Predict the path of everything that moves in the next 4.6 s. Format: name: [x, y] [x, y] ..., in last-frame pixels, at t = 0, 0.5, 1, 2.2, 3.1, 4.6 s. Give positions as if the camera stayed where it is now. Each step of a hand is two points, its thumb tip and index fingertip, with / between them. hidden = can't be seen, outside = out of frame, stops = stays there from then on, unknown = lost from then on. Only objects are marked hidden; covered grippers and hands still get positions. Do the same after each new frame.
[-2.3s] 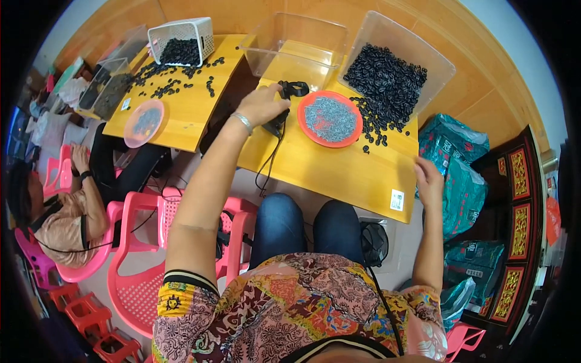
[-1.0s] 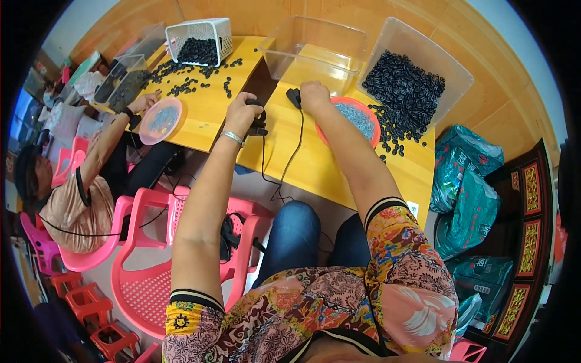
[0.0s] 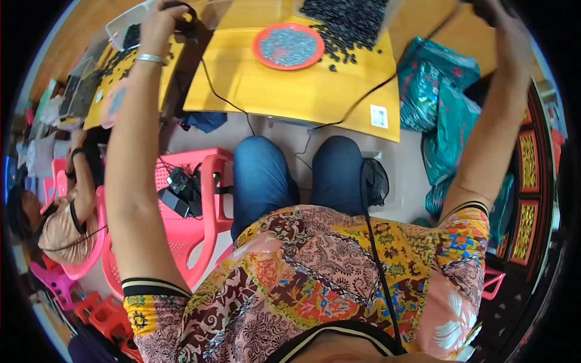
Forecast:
black wired wrist camera with strap: [186, 25] [214, 24] [249, 26] [278, 79] [239, 102] [257, 104]
black wired wrist camera with strap: hidden hidden [539, 94] [332, 104] [345, 72] [349, 81]

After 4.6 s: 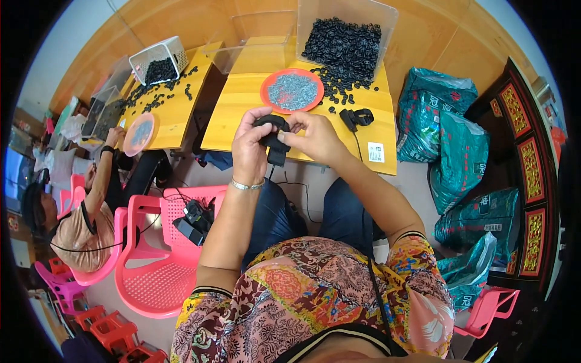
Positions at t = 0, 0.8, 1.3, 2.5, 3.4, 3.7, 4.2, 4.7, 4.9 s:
black wired wrist camera with strap: [275, 143] [298, 132] [285, 137] [284, 149] [263, 158] [255, 168] [243, 186] [258, 185] [235, 179]
left hand: [268, 127]/[267, 109] [252, 133]/[260, 123] [278, 141]/[282, 139] [282, 131]/[267, 105] [274, 127]/[254, 104] [272, 130]/[250, 103] [254, 116]/[265, 110] [278, 113]/[275, 105] [235, 106]/[251, 100]
right hand: [284, 136]/[289, 127] [292, 117]/[297, 116] [285, 129]/[287, 122] [272, 141]/[276, 141] [269, 163]/[272, 168] [264, 174]/[266, 178] [256, 195]/[258, 187] [258, 176]/[260, 175] [283, 139]/[279, 137]

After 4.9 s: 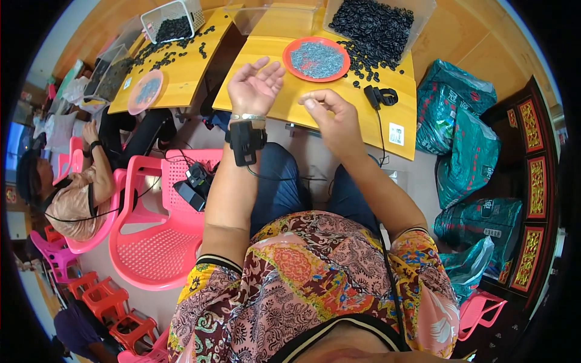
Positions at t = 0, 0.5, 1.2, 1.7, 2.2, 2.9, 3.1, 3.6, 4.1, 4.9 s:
black wired wrist camera with strap: [244, 142] [270, 157] [278, 167] [252, 157] [234, 151] [241, 152] [243, 149] [254, 144] [267, 142] [255, 161]
left hand: [254, 66]/[272, 62] [309, 86]/[303, 79] [340, 137]/[341, 125] [298, 71]/[309, 79] [239, 56]/[260, 52] [244, 64]/[264, 60] [239, 65]/[257, 60] [234, 59]/[249, 56] [247, 56]/[257, 55] [246, 80]/[258, 81]
right hand: [305, 106]/[301, 103] [316, 134]/[310, 130] [286, 132]/[286, 126] [340, 80]/[341, 76] [266, 156]/[255, 134] [259, 134]/[252, 142] [259, 135]/[252, 143] [259, 133]/[254, 117] [260, 128]/[256, 125] [390, 93]/[388, 78]

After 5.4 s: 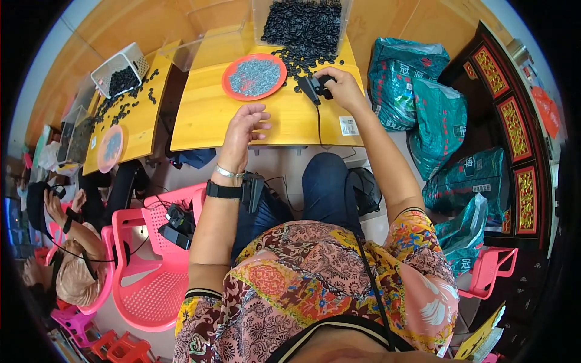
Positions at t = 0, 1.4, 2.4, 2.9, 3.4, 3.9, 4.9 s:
black wired wrist camera with strap: [247, 191] [255, 209] [242, 204] [244, 204] [247, 206] [245, 205] [253, 167]
black wired wrist camera with strap: [314, 87] [239, 114] [225, 118] [242, 125] [255, 126] [234, 143] [250, 111]
left hand: [257, 113]/[265, 109] [259, 132]/[244, 100] [238, 131]/[240, 100] [244, 127]/[253, 108] [265, 136]/[265, 118] [256, 135]/[255, 123] [279, 94]/[275, 83]
right hand: [327, 85]/[316, 79] [262, 101]/[258, 81] [273, 105]/[270, 90] [263, 116]/[255, 113] [279, 94]/[266, 87] [258, 119]/[239, 99] [273, 12]/outside

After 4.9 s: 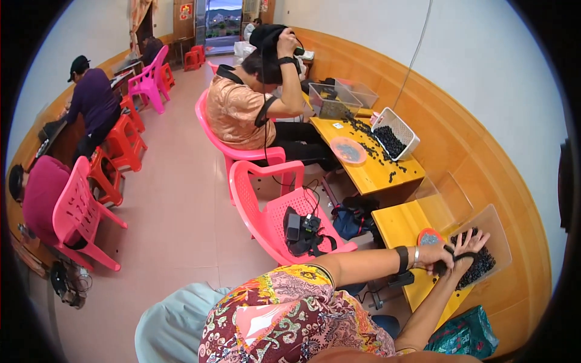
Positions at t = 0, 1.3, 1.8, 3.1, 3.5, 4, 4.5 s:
black wired wrist camera with strap: [400, 274] [380, 291] [380, 295] [370, 298] stops
black wired wrist camera with strap: [448, 260] [426, 285] [426, 291] [414, 296] stops
left hand: [450, 267]/[451, 263] [427, 291]/[427, 286] [424, 298]/[426, 292] [411, 300]/[418, 298] stops
right hand: [481, 240]/[486, 234] [462, 248]/[462, 242] [460, 258]/[458, 253] [449, 255]/[446, 254] stops

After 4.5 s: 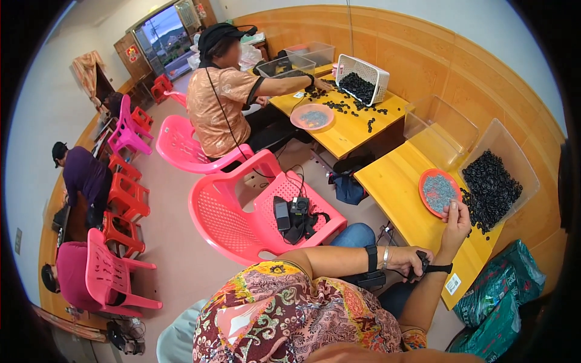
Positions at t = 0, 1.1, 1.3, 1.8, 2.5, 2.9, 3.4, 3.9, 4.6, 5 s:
black wired wrist camera with strap: [369, 276] [369, 267] [370, 265] [373, 265] [369, 265] [363, 265] [366, 271] [371, 279] [373, 275] [369, 264]
black wired wrist camera with strap: [424, 265] [416, 247] [417, 245] [418, 245] [418, 248] [431, 249] [432, 249] [435, 240] stops
left hand: [419, 274]/[429, 265] [415, 251]/[422, 246] [416, 248]/[424, 243] [418, 249]/[426, 243] [416, 250]/[425, 244] [421, 246]/[431, 235] [425, 251]/[425, 245] [428, 250]/[436, 232] [435, 243]/[440, 232] [424, 245]/[430, 236]
right hand: [454, 204]/[450, 202] [449, 191]/[444, 191] [444, 186]/[439, 189] [451, 190]/[444, 189] [446, 186]/[445, 190] [444, 190]/[447, 192] [435, 196]/[436, 195] [432, 193]/[432, 191] [428, 193]/[428, 193] [456, 182]/[453, 182]

